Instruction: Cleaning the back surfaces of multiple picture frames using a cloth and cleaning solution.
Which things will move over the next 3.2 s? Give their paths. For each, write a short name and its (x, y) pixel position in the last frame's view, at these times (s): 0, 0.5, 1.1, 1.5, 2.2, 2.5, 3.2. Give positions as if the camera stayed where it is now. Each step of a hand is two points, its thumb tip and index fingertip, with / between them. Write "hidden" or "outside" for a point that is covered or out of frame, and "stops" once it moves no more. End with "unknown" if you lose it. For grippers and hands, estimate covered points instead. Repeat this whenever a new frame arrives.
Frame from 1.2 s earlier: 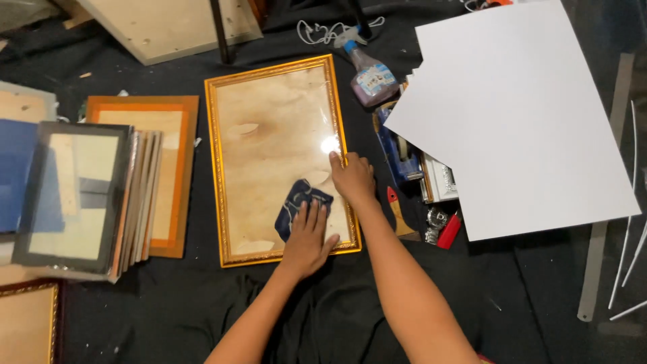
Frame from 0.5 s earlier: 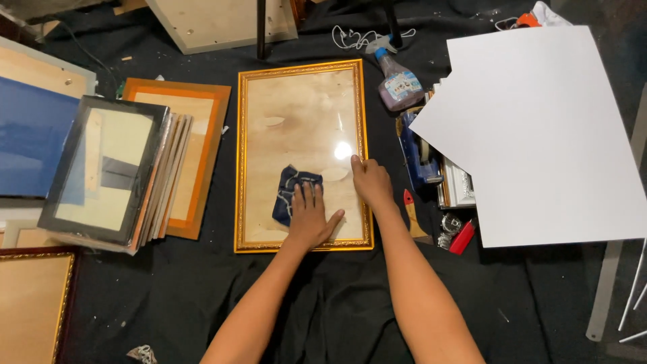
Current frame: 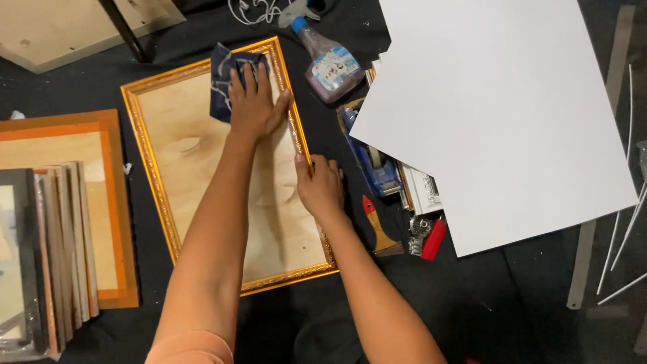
dark blue cloth: (236, 81) (267, 101) (318, 262) (232, 299) (163, 224) (165, 195) (300, 251)
left hand: (289, 90)/(261, 67) (315, 119)/(299, 97) (352, 292)/(344, 265) (279, 308)/(243, 287) (206, 220)/(170, 213) (216, 180)/(177, 178) (213, 266)/(168, 235)
right hand: (300, 155)/(309, 161) (315, 151)/(313, 159) (331, 171)/(331, 174) (315, 183)/(322, 186) (300, 174)/(310, 179) (300, 160)/(306, 167) (279, 188)/(294, 194)

